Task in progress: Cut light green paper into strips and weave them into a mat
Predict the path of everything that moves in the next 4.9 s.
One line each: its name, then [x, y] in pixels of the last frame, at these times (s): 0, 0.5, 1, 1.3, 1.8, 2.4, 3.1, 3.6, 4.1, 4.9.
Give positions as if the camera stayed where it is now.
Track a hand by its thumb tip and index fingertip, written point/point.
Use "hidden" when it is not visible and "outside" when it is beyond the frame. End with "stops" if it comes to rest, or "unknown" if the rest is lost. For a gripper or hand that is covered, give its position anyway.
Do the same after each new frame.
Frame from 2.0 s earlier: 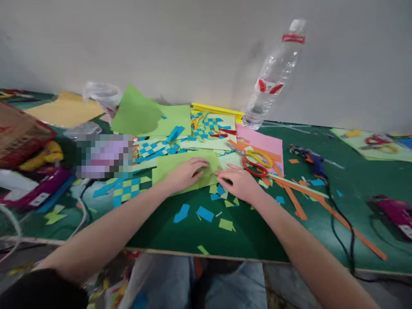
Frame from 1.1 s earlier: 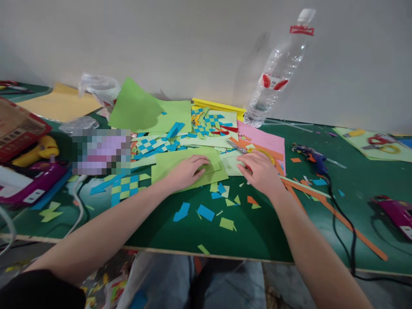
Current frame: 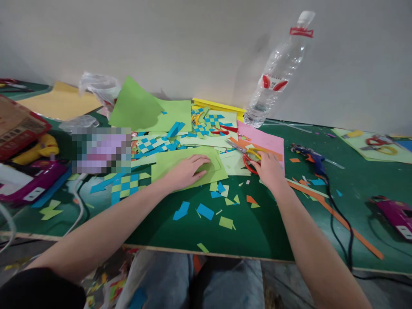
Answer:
red and yellow handled scissors: [250, 156] [250, 152] [253, 150] [250, 153] [248, 168] [246, 172] [245, 174] [242, 175] [240, 177] [233, 179]
left hand: [206, 170]/[210, 163] [205, 171]/[208, 162] [203, 170]/[207, 159] [202, 166]/[205, 156] [199, 165]/[205, 155] [196, 157]/[206, 156] [202, 167]/[205, 161] [202, 167]/[212, 166] [200, 166]/[213, 165] [199, 166]/[212, 165]
right hand: [251, 159]/[256, 153] [253, 156]/[257, 147] [247, 159]/[254, 146] [244, 161]/[253, 148] [246, 174]/[248, 161] [248, 178]/[242, 166] [249, 181]/[242, 169] [248, 182]/[239, 169] [246, 184]/[238, 171] [237, 188]/[232, 173]

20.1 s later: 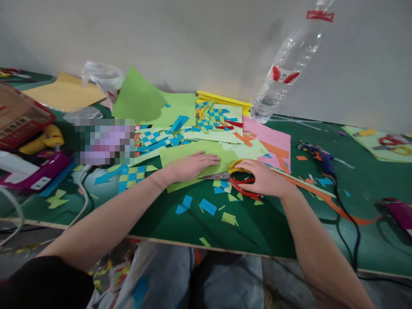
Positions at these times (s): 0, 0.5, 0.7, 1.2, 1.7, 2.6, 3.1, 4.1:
red and yellow handled scissors: [232, 176] [232, 176] [232, 176] [234, 175] [235, 175] [248, 177] [250, 148] [269, 141]
small light green paper piece: [218, 163] [218, 163] [218, 163] [216, 161] [216, 161] [216, 158] [214, 154] [194, 139]
left hand: [206, 166]/[220, 165] [206, 166]/[220, 165] [206, 166]/[220, 164] [207, 163]/[215, 166] [206, 163]/[215, 165] [206, 164]/[212, 161] [210, 174]/[211, 160] [184, 137]/[183, 127]
right hand: [238, 183]/[232, 172] [236, 183]/[229, 171] [238, 183]/[230, 172] [240, 183]/[233, 172] [240, 182]/[233, 171] [254, 185]/[247, 172] [251, 157]/[260, 146] [264, 151]/[276, 137]

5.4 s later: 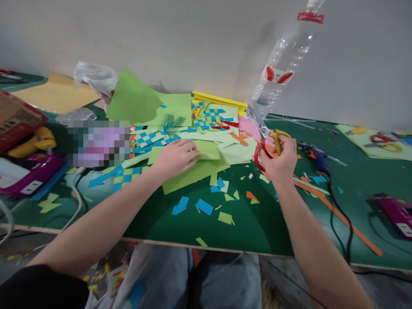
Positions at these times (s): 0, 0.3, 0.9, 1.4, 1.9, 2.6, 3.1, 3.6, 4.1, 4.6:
red and yellow handled scissors: [267, 140] [253, 146] [247, 168] [247, 168] [241, 169] [238, 170] [234, 171] [230, 172] [227, 175] [247, 151]
small light green paper piece: [205, 152] [206, 155] [204, 158] [204, 160] [204, 163] [204, 163] [204, 163] [205, 163] [205, 163] [201, 154]
left hand: [199, 160]/[200, 157] [201, 159]/[203, 148] [199, 156]/[203, 151] [199, 159]/[209, 155] [200, 160]/[211, 158] [198, 160]/[212, 158] [198, 160]/[212, 158] [197, 160]/[212, 158] [198, 160]/[212, 158] [199, 157]/[201, 147]
right hand: [262, 150]/[273, 137] [252, 157]/[259, 141] [248, 175]/[245, 161] [249, 176]/[245, 162] [245, 176]/[240, 162] [242, 177]/[237, 164] [237, 178]/[233, 165] [234, 178]/[229, 166] [231, 180]/[225, 169] [247, 159]/[251, 146]

